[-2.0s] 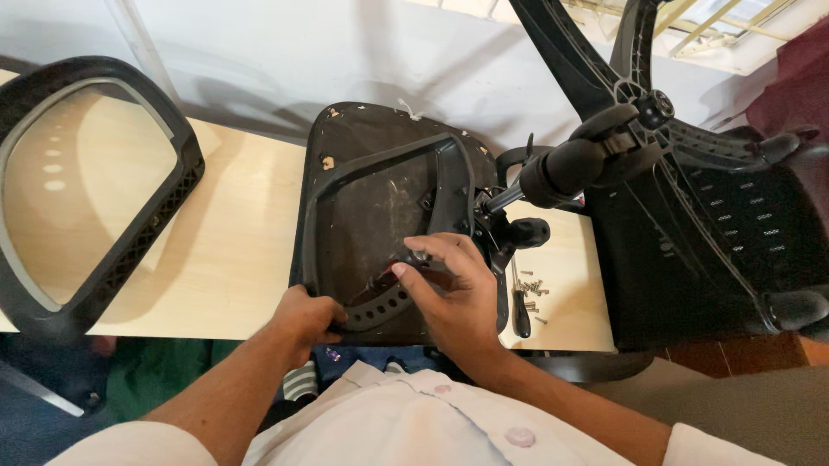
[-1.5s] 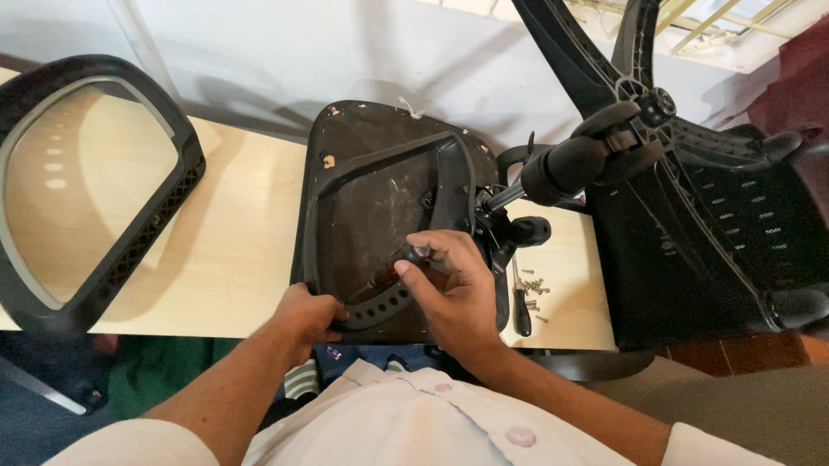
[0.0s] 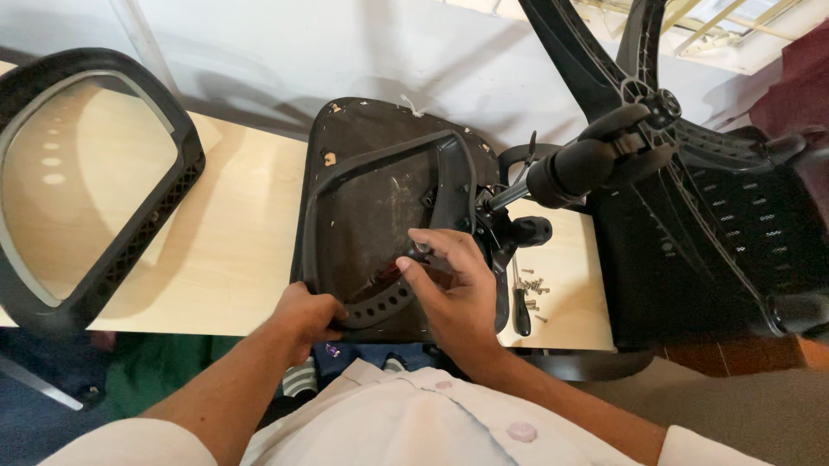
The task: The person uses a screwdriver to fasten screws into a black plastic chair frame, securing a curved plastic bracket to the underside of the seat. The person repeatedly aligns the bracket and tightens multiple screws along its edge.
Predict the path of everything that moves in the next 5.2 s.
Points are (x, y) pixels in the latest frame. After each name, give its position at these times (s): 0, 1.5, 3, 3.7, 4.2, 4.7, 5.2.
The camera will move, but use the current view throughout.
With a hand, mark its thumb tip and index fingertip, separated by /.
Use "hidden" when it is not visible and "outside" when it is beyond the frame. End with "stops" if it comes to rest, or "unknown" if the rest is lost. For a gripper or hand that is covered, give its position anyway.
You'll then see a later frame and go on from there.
black plastic armrest frame with round holes: (383, 306) (404, 285) (515, 239) stops
red and black screwdriver: (402, 260) (452, 251) (493, 264) (527, 259) (536, 258) (552, 296) (551, 314)
small metal screw: hidden (372, 273) (423, 249) (454, 247) hidden hidden hidden
left hand: (342, 310)/(322, 297) (333, 300)/(335, 298) (418, 254)/(416, 242) (449, 247)/(448, 246) (418, 236)/(419, 239) (474, 235)/(467, 259) (508, 242)/(502, 259)
right hand: (404, 267)/(411, 234) (489, 244)/(501, 226) (537, 266)/(532, 260) (572, 263)/(571, 256) (584, 266)/(579, 271) (583, 285)/(577, 286) (528, 251)/(521, 250)

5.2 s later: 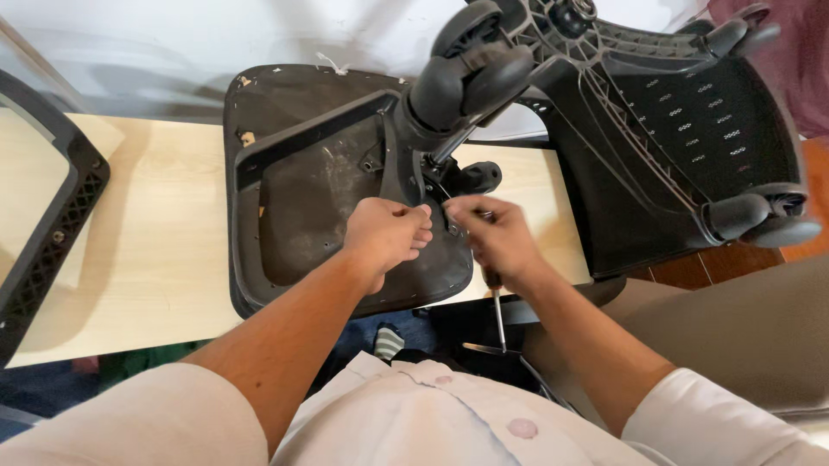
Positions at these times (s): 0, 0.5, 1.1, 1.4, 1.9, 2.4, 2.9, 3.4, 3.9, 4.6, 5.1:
black plastic armrest frame with round holes: (404, 194) (404, 194) (404, 194) (404, 194) (404, 194) (404, 194) (404, 194) (404, 194) (311, 252) (291, 246) (272, 251)
red and black screwdriver: (492, 278) (487, 293) (504, 306) (505, 300) (516, 297) (518, 297) (523, 294) (518, 288) (456, 275) (428, 274) (406, 276)
left hand: (425, 209)/(426, 229) (420, 217)/(421, 234) (405, 232)/(401, 245) (395, 238)/(390, 255) (379, 250)/(377, 267) (376, 251)/(374, 264) (369, 247)/(367, 262) (342, 261)/(336, 268) (273, 285)/(264, 307) (276, 282)/(280, 290) (238, 286)/(250, 282)
right hand: (456, 214)/(451, 214) (427, 235)/(427, 231) (477, 247)/(476, 250) (487, 254)/(491, 256) (495, 252)/(498, 255) (495, 254)/(498, 256) (503, 257)/(502, 253) (500, 243)/(502, 245) (455, 228)/(460, 231) (420, 214)/(426, 221) (378, 208)/(389, 232)

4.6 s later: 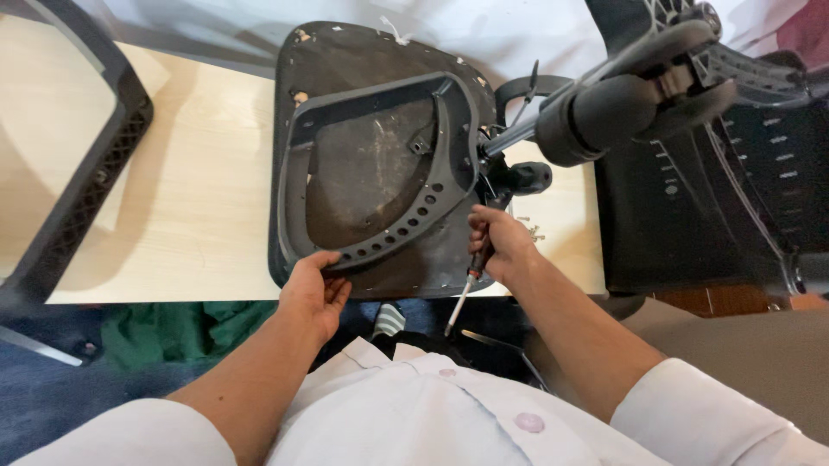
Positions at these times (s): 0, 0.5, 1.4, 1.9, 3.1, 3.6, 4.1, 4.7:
black plastic armrest frame with round holes: (395, 236) (377, 238) (358, 236) (343, 247) (354, 291) (356, 292) (348, 294) (345, 301)
red and black screwdriver: (475, 269) (456, 268) (440, 289) (475, 252) (400, 227) (399, 227) (393, 221) (371, 229)
left hand: (334, 255)/(333, 262) (302, 254)/(311, 251) (317, 229)/(302, 228) (310, 238)/(302, 224) (339, 275)/(337, 266) (339, 277)/(335, 267) (336, 276)/(331, 265) (332, 284)/(332, 276)
right hand: (477, 209)/(482, 217) (441, 197)/(445, 222) (423, 222)/(432, 234) (462, 197)/(467, 207) (423, 201)/(429, 187) (422, 200)/(427, 188) (410, 198)/(416, 179) (386, 215)/(391, 174)

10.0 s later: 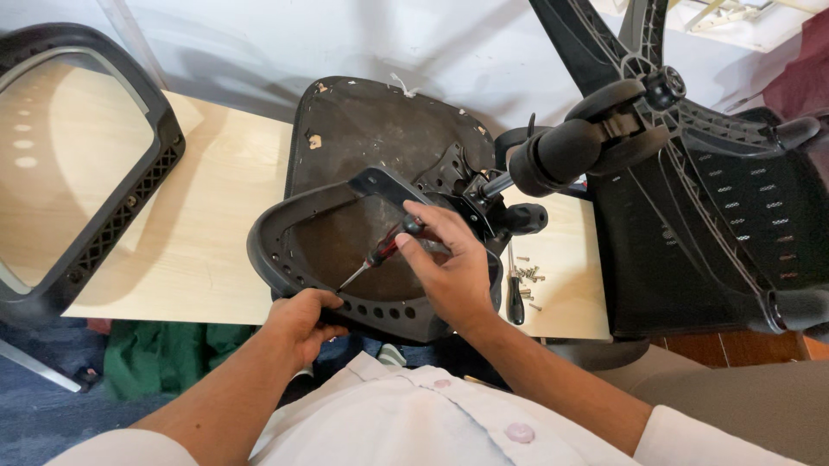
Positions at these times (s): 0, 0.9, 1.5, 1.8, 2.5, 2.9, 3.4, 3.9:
black plastic armrest frame with round holes: (361, 311) (363, 309) (361, 296) (366, 296) (379, 297) (375, 300) (378, 304) (385, 295)
red and black screwdriver: (383, 249) (382, 250) (404, 249) (400, 246) (416, 259) (419, 258) (415, 257) (424, 254)
left hand: (336, 299)/(334, 295) (337, 296)/(337, 291) (334, 283)/(330, 277) (342, 283)/(337, 279) (352, 280)/(341, 272) (347, 277)/(336, 272) (347, 284)/(339, 278) (357, 278)/(348, 266)
right hand: (404, 244)/(407, 208) (398, 246)/(406, 210) (429, 247)/(444, 217) (421, 244)/(435, 211) (432, 250)/(445, 219) (440, 244)/(453, 223) (443, 249)/(450, 222) (445, 251)/(473, 222)

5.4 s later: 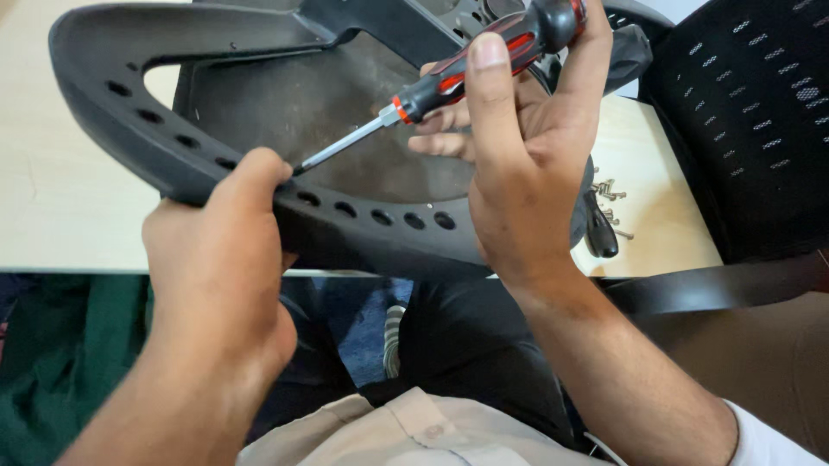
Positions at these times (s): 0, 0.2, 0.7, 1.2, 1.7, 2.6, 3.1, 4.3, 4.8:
black plastic armrest frame with round holes: (339, 214) (353, 209) (373, 222) (375, 250) (366, 210) (371, 225) (372, 215) (396, 219) (400, 212)
red and black screwdriver: (438, 88) (441, 92) (438, 84) (434, 92) (427, 59) (435, 63) (423, 65) (457, 87) (470, 73)
left hand: (277, 157)/(270, 165) (294, 166)/(296, 177) (326, 184)/(315, 180) (333, 226)/(320, 202) (318, 169)/(308, 163) (326, 188)/(317, 178) (321, 176)/(318, 172) (351, 181)/(344, 178) (353, 174)/(373, 194)
right hand: (491, 65)/outside (464, 60)/(513, 12) (453, 46)/outside (450, 40)/outside (462, 32)/outside (474, 6)/outside outside (497, 18)/(553, 8) (515, 26)/outside

